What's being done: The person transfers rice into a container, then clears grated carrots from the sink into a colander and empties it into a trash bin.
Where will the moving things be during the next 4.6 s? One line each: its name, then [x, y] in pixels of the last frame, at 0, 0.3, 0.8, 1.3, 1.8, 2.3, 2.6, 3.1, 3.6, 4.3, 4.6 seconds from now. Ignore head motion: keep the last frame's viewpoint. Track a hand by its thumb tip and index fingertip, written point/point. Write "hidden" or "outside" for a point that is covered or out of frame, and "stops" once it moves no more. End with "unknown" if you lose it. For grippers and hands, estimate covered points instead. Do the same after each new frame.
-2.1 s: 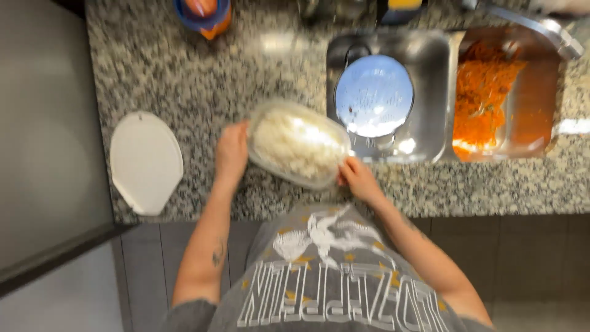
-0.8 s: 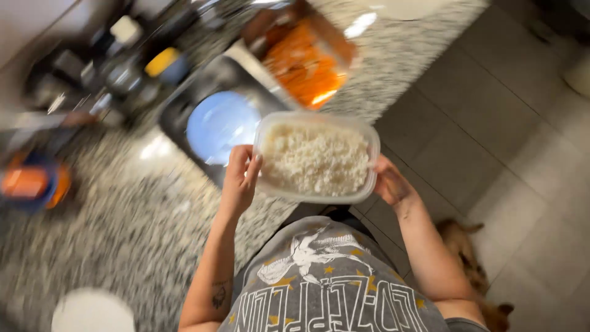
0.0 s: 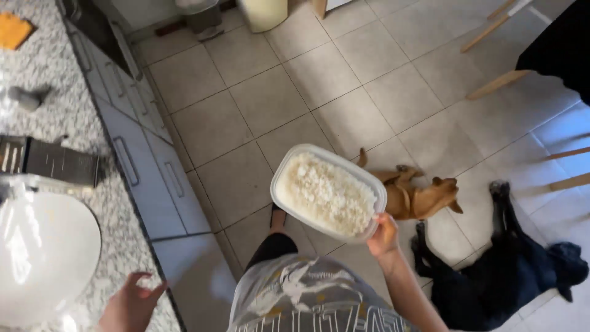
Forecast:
clear container of white rice: [328, 194] [343, 128] [439, 66] outside outside outside outside outside outside outside outside
left hand: [161, 289]/[151, 277] [214, 151]/[215, 154] [369, 36]/[374, 35] outside outside outside outside outside outside outside outside
right hand: [376, 217]/[364, 203] [383, 149]/[373, 135] [461, 73]/[462, 72] outside outside outside outside outside outside outside outside

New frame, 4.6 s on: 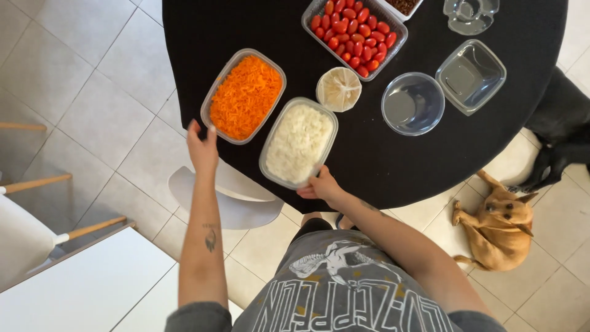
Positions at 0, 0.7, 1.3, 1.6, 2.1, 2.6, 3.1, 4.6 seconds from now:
clear container of white rice: [299, 143] [301, 128] [301, 128] [301, 128] [301, 128] [301, 128] [301, 128] hidden
small round tub with beige contents: [338, 89] [340, 89] [370, 85] [369, 152] [359, 161] [359, 161] [359, 161] hidden
left hand: [212, 126]/[193, 120] [255, 156]/[237, 153] [239, 137]/[232, 139] [254, 140]/[244, 138] [269, 162]/[263, 159] [335, 251]/[330, 250] [401, 282]/[387, 277] outside
right hand: [312, 180]/[319, 167] [349, 98]/[366, 93] [394, 102]/[395, 82] [388, 166]/[389, 152] [396, 172]/[398, 163] [440, 315]/[439, 305] outside outside

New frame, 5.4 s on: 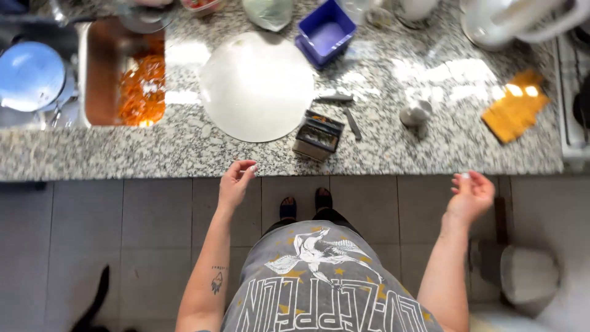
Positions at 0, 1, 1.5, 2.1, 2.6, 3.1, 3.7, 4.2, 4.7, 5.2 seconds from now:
large bunch of carrot peels: [142, 89] [142, 89] [142, 89] [152, 88] [157, 98] [127, 84] [128, 92] [124, 116] [133, 129] [133, 127]
left hand: [254, 169]/[254, 163] [189, 254]/[190, 247] [96, 259]/[100, 253] outside outside outside outside outside outside outside
right hand: [464, 175]/[471, 172] [201, 171]/[190, 164] [99, 140]/[85, 135] [152, 89]/[154, 89] [150, 92]/[153, 87] [131, 60]/[139, 44] [94, 65]/[105, 58] [103, 93]/[115, 92] [91, 126]/[124, 117] [95, 127]/[118, 119]

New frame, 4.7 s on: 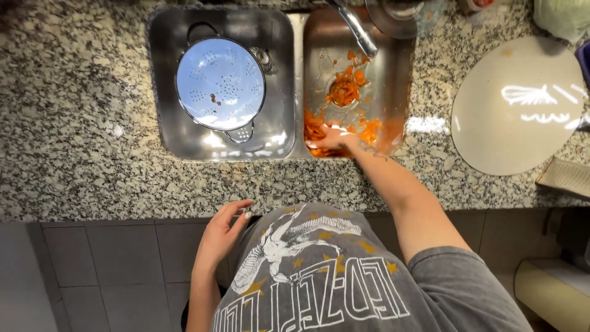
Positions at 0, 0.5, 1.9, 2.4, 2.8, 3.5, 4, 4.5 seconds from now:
large bunch of carrot peels: [323, 136] [323, 134] [360, 90] [245, 56] [219, 80] [225, 78] stops
smaller bunch of carrot peels: hidden hidden hidden [334, 102] [334, 102] [334, 102] [334, 102] [331, 114]
left hand: [248, 213]/[252, 200] [240, 213]/[247, 200] [207, 198]/[216, 206] [203, 196]/[215, 207] [203, 198]/[214, 206] [209, 192]/[220, 202] [213, 185]/[225, 198] [214, 184]/[224, 197]
right hand: [307, 147]/[320, 126] [313, 149]/[320, 131] [358, 102]/[361, 88] [230, 73]/[229, 61] [199, 71]/[202, 60] [254, 80]/[247, 62] [358, 46]/[374, 34] [310, 102]/[311, 79]

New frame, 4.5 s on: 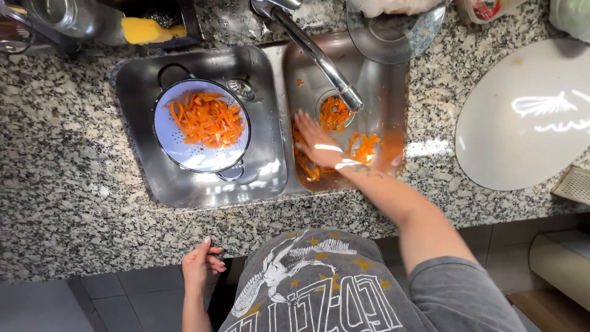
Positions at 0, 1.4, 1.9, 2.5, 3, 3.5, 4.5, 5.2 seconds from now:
right hand: [299, 143]/[298, 117] [329, 110]/[331, 102] [336, 131]/[337, 137] [333, 112]/[334, 109] [334, 106]/[335, 103] [342, 141]/[343, 133] [331, 117]/[336, 100] [304, 157]/[301, 137]

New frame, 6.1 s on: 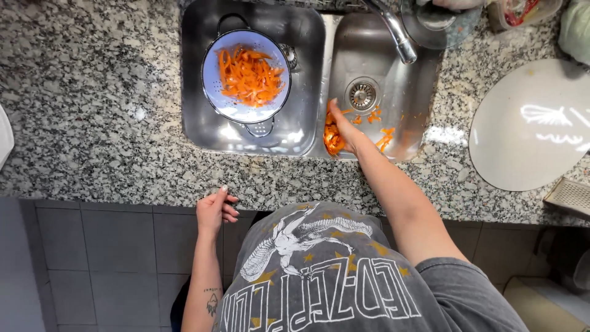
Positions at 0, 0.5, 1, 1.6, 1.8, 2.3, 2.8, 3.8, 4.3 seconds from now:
smaller bunch of carrot peels: [336, 135] [345, 123] [357, 100] [247, 77] [254, 80] stops
single strip of carrot peel: hidden hidden hidden hidden hidden [249, 129] [272, 135] [317, 148] [321, 152]
left hand: [225, 188]/[234, 199] [224, 189]/[235, 199] [225, 188]/[235, 198] [224, 187]/[235, 197] [226, 186]/[237, 197] [247, 151]/[243, 159] [274, 154]/[256, 145] [310, 151]/[312, 149] [315, 149]/[320, 149]
right hand: [336, 98]/[330, 114] [336, 119]/[339, 112] [346, 99]/[349, 90] [228, 122]/[221, 85] [250, 123]/[249, 96] [336, 107]/[334, 83] [368, 130]/[366, 125] [367, 124]/[380, 103] [340, 136]/[334, 134]

